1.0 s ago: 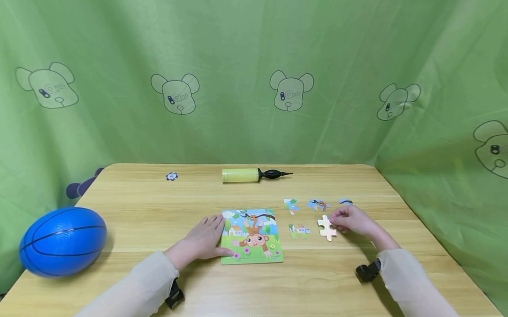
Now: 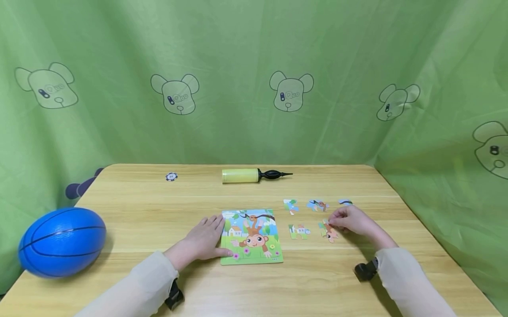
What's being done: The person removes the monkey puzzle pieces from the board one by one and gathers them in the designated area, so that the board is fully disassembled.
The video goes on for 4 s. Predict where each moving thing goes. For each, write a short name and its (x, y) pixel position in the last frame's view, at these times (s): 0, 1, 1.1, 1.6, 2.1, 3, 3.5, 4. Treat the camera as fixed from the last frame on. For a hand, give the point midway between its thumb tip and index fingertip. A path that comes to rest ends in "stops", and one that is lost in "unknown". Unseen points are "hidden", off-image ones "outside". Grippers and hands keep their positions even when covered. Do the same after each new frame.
puzzle piece with monkey eye and tree: (268, 233) (268, 233) (268, 233) (268, 233) (267, 232) (266, 231) (265, 230) (285, 222)
right hand: (339, 220) (287, 228) (284, 229) (278, 232) (276, 231) (275, 230) (278, 223) (302, 213)

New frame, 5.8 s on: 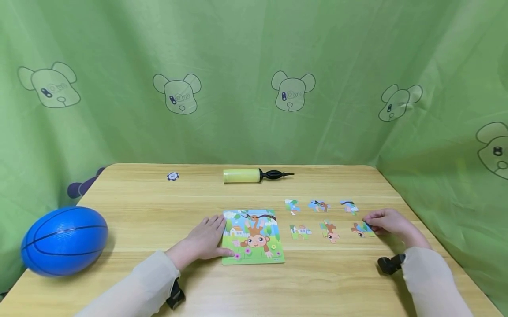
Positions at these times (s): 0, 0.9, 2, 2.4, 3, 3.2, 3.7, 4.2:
right hand: (376, 221) (341, 201) (255, 241) (248, 245) (249, 247) (249, 243) (250, 237) (253, 234)

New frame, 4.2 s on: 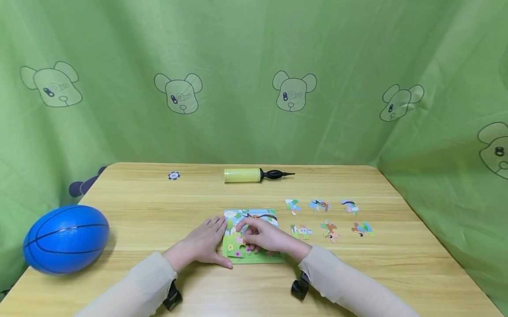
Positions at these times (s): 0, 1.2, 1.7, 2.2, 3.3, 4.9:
green corner puzzle piece with yellow and pink flowers: (236, 246) (302, 257) (309, 267) stops
right hand: (253, 233) (316, 244) (320, 255) (318, 251) (271, 244) (272, 239)

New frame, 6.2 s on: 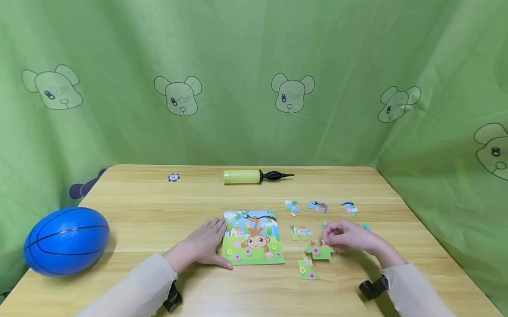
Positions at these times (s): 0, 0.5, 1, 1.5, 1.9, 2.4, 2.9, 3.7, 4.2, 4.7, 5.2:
green edge puzzle piece with pink flower: (319, 251) (342, 267) stops
green corner puzzle piece with monkey hand: (273, 251) (273, 251) (273, 251) (273, 251) (273, 251) (273, 251) (273, 251) (272, 248) (276, 244) (303, 237) hidden
right hand: (336, 241) (357, 255) (357, 256) (339, 244) (305, 237) (284, 240) (282, 240) (284, 237) (290, 233) (318, 225) unknown

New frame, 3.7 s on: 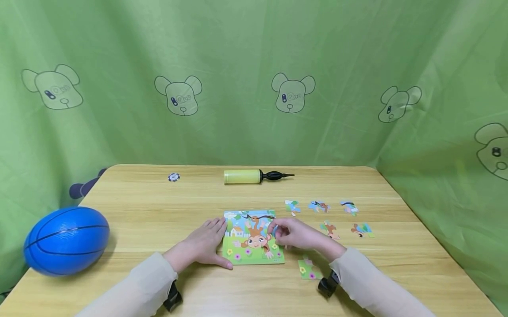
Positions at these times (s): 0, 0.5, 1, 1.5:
green corner puzzle piece with monkey hand: (272, 248) (276, 244) (303, 237) hidden
right hand: (284, 237) (290, 233) (318, 225) unknown

